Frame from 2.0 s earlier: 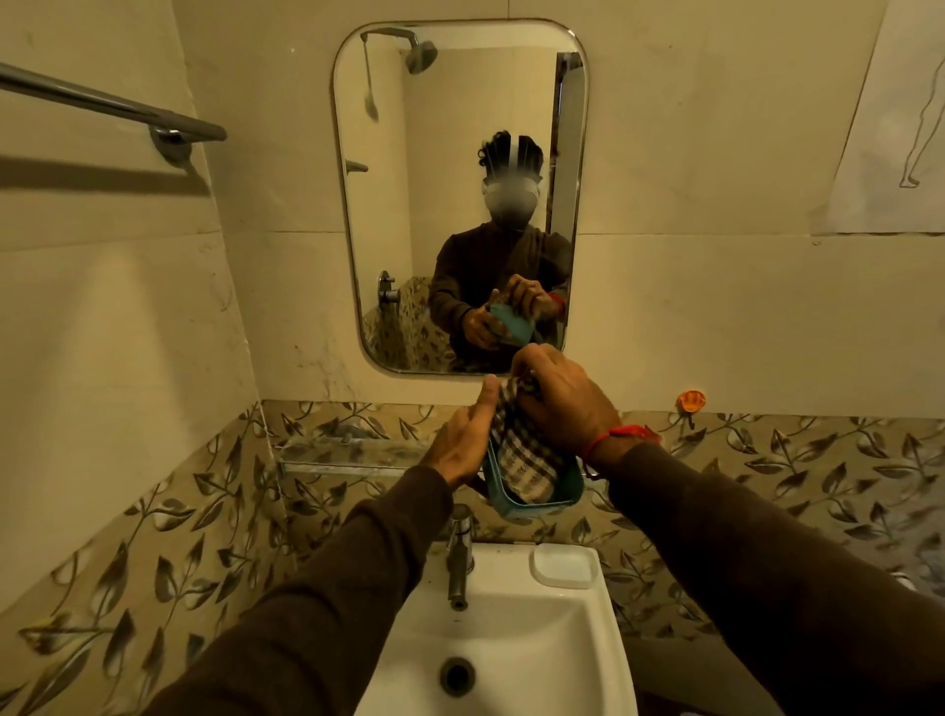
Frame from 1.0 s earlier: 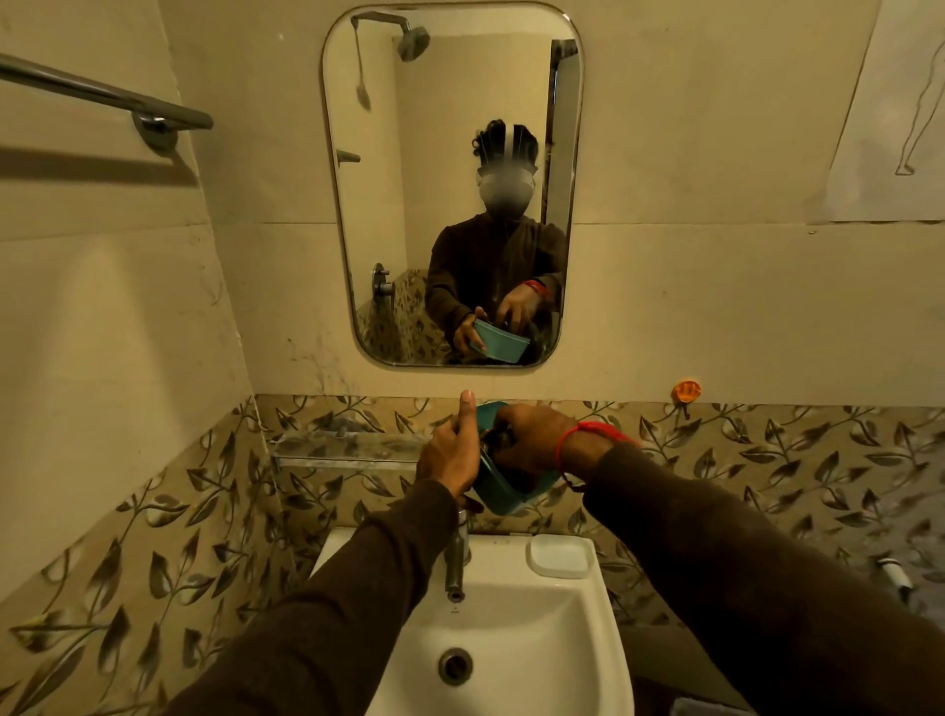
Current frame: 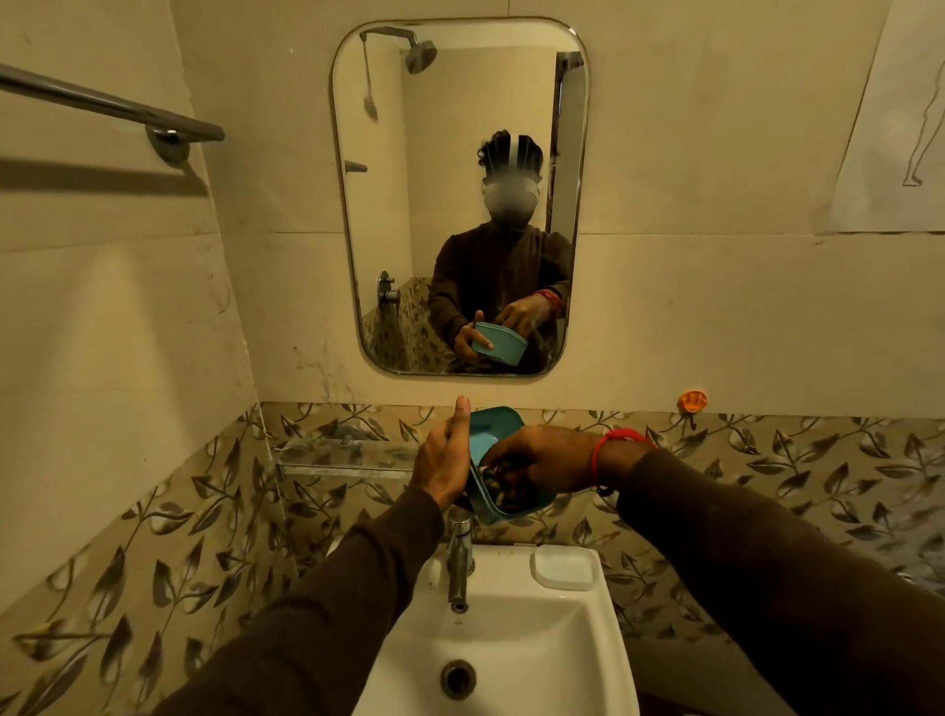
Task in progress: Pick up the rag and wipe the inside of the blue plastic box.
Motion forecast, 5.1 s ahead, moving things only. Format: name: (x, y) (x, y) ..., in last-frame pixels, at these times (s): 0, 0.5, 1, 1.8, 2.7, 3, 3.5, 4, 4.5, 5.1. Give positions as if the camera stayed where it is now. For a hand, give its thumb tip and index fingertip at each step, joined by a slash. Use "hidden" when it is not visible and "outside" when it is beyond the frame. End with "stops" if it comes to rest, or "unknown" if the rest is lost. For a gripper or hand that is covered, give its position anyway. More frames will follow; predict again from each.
blue plastic box: (505, 462) (493, 440) (466, 415) (478, 432) (494, 462) (485, 460) (459, 443) (407, 403) (399, 430) (399, 437)
checkered rag: (511, 484) (544, 427) (594, 462) (541, 528) (554, 565) (554, 550) (527, 534) (477, 485) (461, 491) (468, 501)
left hand: (463, 390)/(483, 429) (445, 376)/(465, 421) (411, 388)/(433, 405) (418, 423)/(462, 426) (445, 419)/(452, 440) (435, 430)/(461, 455) (438, 439)/(421, 417) (400, 430)/(380, 380) (389, 454)/(380, 413) (390, 463)/(373, 418)
right hand: (516, 470)/(480, 466) (545, 391)/(523, 388) (550, 380)/(559, 407) (524, 409)/(506, 395) (548, 438)/(517, 448) (536, 427)/(514, 439) (508, 411)/(494, 424) (415, 418)/(436, 388) (421, 440)/(429, 429) (423, 453)/(434, 431)

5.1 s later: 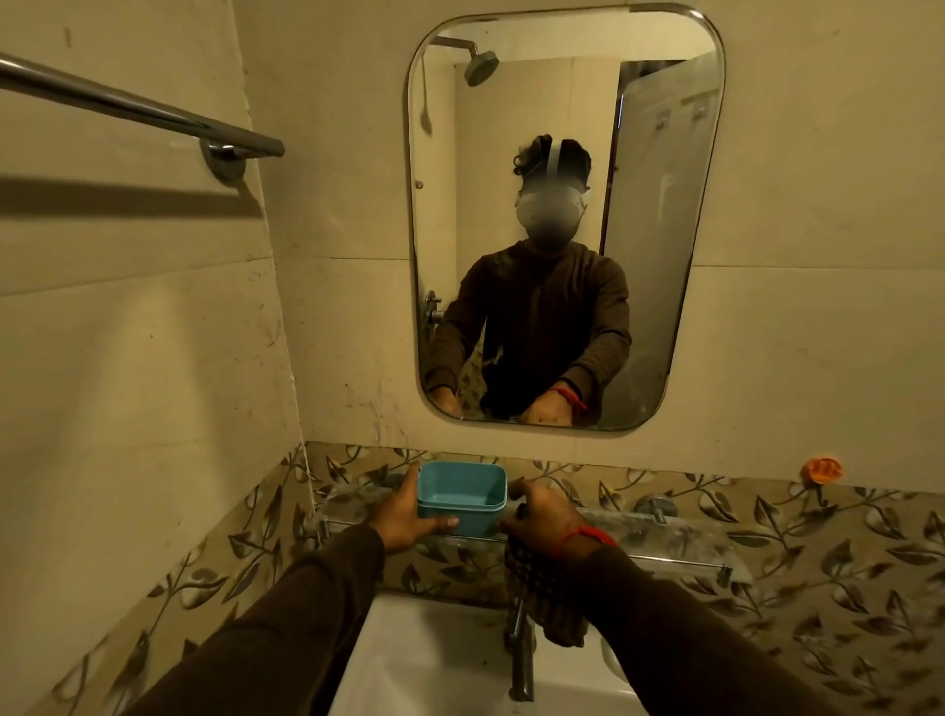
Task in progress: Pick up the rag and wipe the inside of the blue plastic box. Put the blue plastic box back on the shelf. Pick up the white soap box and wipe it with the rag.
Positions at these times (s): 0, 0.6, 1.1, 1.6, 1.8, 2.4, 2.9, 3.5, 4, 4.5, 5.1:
checkered rag: (548, 588) (665, 639) outside outside outside outside outside (630, 561) (567, 586) (609, 537) (560, 611)
white soap box: (613, 658) (613, 658) (613, 658) (613, 658) (613, 658) (649, 651) (617, 655) (560, 572) (574, 541) (573, 579) (585, 538)
left hand: (451, 528)/(430, 469) (555, 585)/(559, 577) (613, 648)/(616, 626) (600, 650)/(589, 626) (601, 644)/(587, 632) (614, 635)/(611, 638) (574, 621)/(627, 647) (558, 532)/(594, 540) (550, 515)/(591, 538) (551, 519)/(602, 532) (556, 514)/(587, 519)
right hand: (494, 522)/(504, 493) (625, 527)/(636, 560) (715, 633)/(733, 673) (687, 649)/(695, 658) (685, 650)/(698, 656) (683, 662)/(690, 659) (664, 662)/(668, 646) (644, 487)/(660, 465) (553, 600)/(547, 542) (611, 517)/(628, 487) (559, 609)/(543, 569)

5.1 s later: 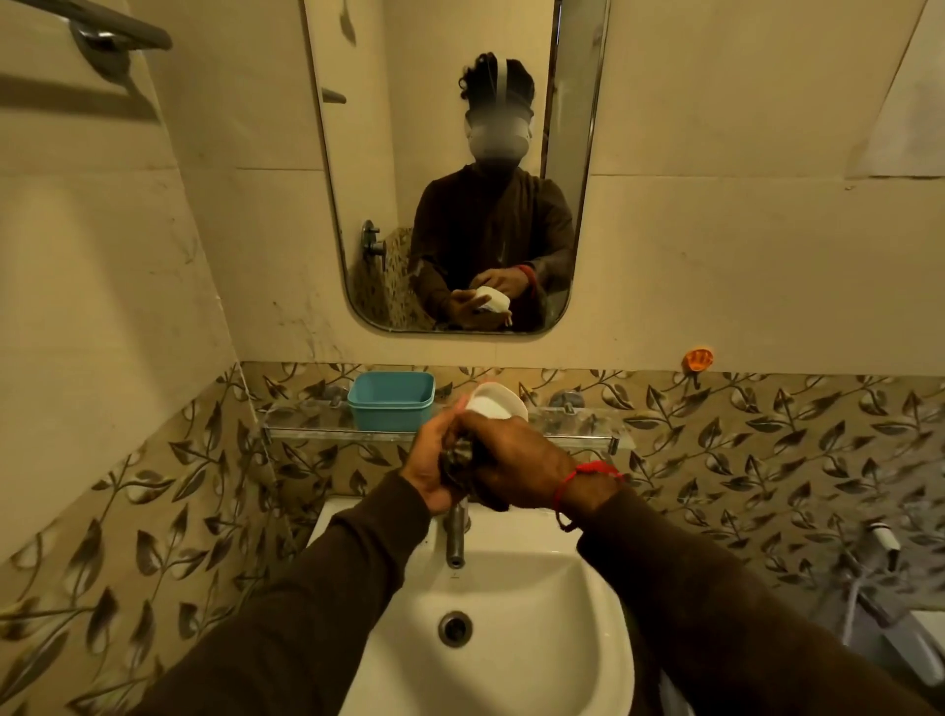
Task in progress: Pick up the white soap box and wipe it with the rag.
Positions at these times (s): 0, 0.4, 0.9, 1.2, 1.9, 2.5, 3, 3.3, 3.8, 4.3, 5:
checkered rag: (465, 465) (494, 438) (498, 432) (490, 445) (471, 418) (477, 397) (457, 430) (464, 459) (484, 419) (490, 417) (466, 420)
white soap box: (492, 413) (485, 469) (491, 458) (486, 461) (466, 421) (472, 417) (471, 388) (473, 406) (466, 445) (475, 435) (466, 388)
left hand: (466, 395)/(496, 401) (473, 419)/(510, 426) (481, 402)/(514, 414) (476, 404)/(503, 409) (465, 384)/(504, 394) (467, 371)/(505, 374) (459, 363)/(497, 391) (463, 379)/(497, 398) (467, 389)/(505, 404) (472, 374)/(497, 374) (455, 371)/(496, 379)
right hand: (463, 463)/(452, 436) (496, 437)/(474, 409) (503, 429)/(498, 402) (491, 439)/(491, 411) (458, 414)/(466, 392) (487, 359)/(493, 341) (446, 441)/(443, 397) (466, 473)/(439, 432) (496, 442)/(478, 402) (491, 417)/(489, 373) (456, 420)/(449, 395)

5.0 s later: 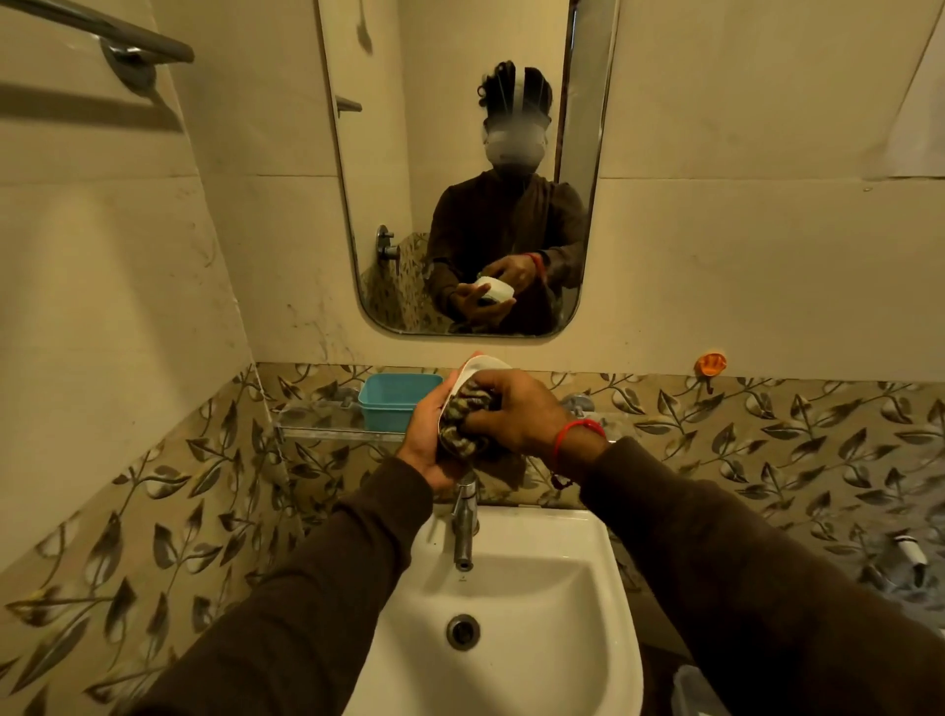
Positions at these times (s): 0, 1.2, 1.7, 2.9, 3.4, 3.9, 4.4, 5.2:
checkered rag: (472, 421) (481, 397) (500, 416) (508, 420) (481, 438) (529, 390) (544, 451) (548, 465)
white soap box: (472, 390) (477, 434) (488, 431) (498, 455) (482, 406) (477, 419) (449, 398) (481, 399)
left hand: (462, 372)/(503, 381) (464, 385)/(506, 391) (476, 372)/(502, 369) (490, 401)/(521, 410) (461, 394)/(504, 404) (462, 379)/(496, 379) (448, 351)/(491, 379) (424, 345)/(472, 370)
right hand: (462, 421)/(456, 397) (472, 396)/(469, 373) (506, 419)/(491, 377) (516, 416)/(502, 394) (469, 456)/(459, 427) (514, 374)/(530, 350) (521, 366)/(496, 370) (534, 385)/(518, 395)

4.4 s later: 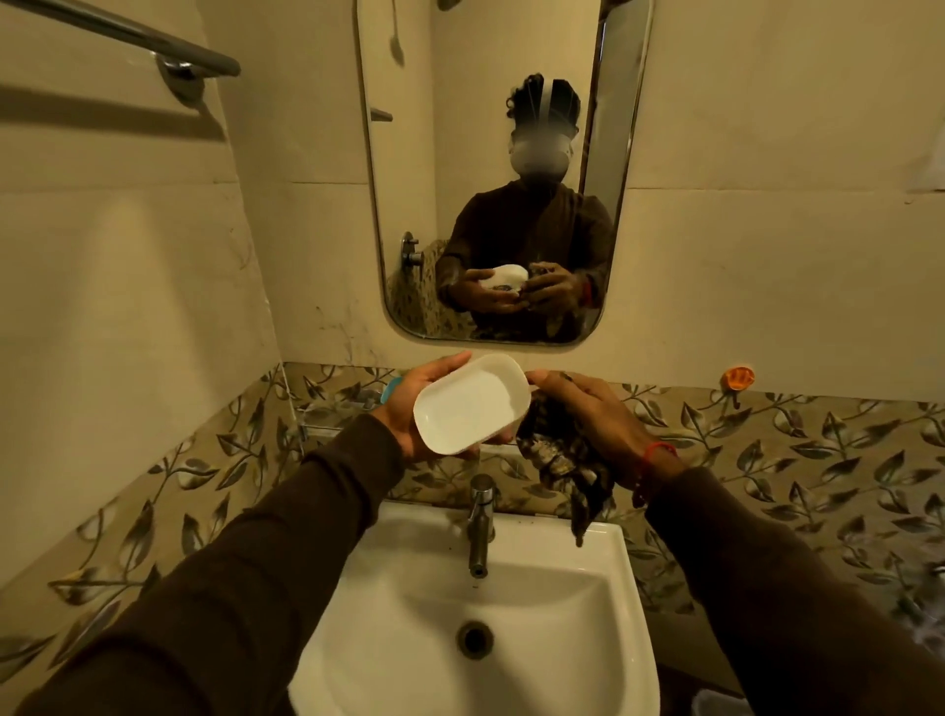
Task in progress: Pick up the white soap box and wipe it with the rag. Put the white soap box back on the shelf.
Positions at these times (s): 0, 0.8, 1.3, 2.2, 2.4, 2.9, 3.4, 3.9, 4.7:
checkered rag: (565, 459) (568, 474) (563, 484) (559, 490) (556, 496) (567, 505) (591, 469) (591, 445) (633, 461)
white soap box: (471, 403) (503, 405) (505, 409) (494, 421) (493, 427) (510, 433) (522, 394) (527, 399) (534, 421)
left hand: (472, 357)/(514, 386) (448, 350)/(495, 377) (463, 354)/(497, 375) (450, 375)/(495, 384) (452, 383)/(493, 397) (496, 408)/(493, 394) (519, 420)/(499, 369) (520, 418)/(508, 369) (525, 436)/(508, 392)
right hand: (544, 374)/(519, 377) (556, 393)/(540, 403) (557, 407)/(538, 420) (551, 417)/(534, 407) (550, 421)/(530, 430) (558, 427)/(542, 440) (547, 422)/(557, 378) (545, 422)/(558, 393) (607, 406)/(616, 400)

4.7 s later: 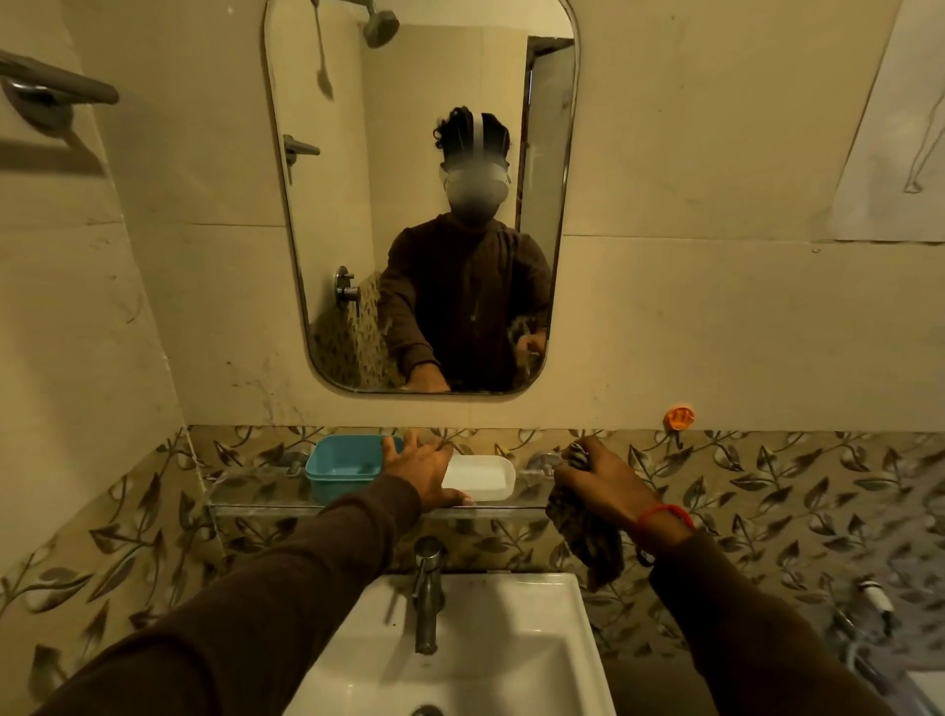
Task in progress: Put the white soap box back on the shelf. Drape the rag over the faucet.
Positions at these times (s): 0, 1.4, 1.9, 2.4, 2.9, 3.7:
checkered rag: (585, 524) (363, 631) (301, 624) (299, 620) (317, 585) (314, 599)
left hand: (469, 497)/(449, 446) (342, 612)/(380, 612) (286, 603)/(290, 591) (270, 608)/(290, 615) (279, 570)/(295, 581) (283, 571)/(278, 566)
right hand: (554, 465)/(564, 456) (356, 580)/(348, 574) (332, 593)/(307, 627) (314, 592)/(306, 589) (331, 572)/(334, 560) (339, 587)/(336, 566)

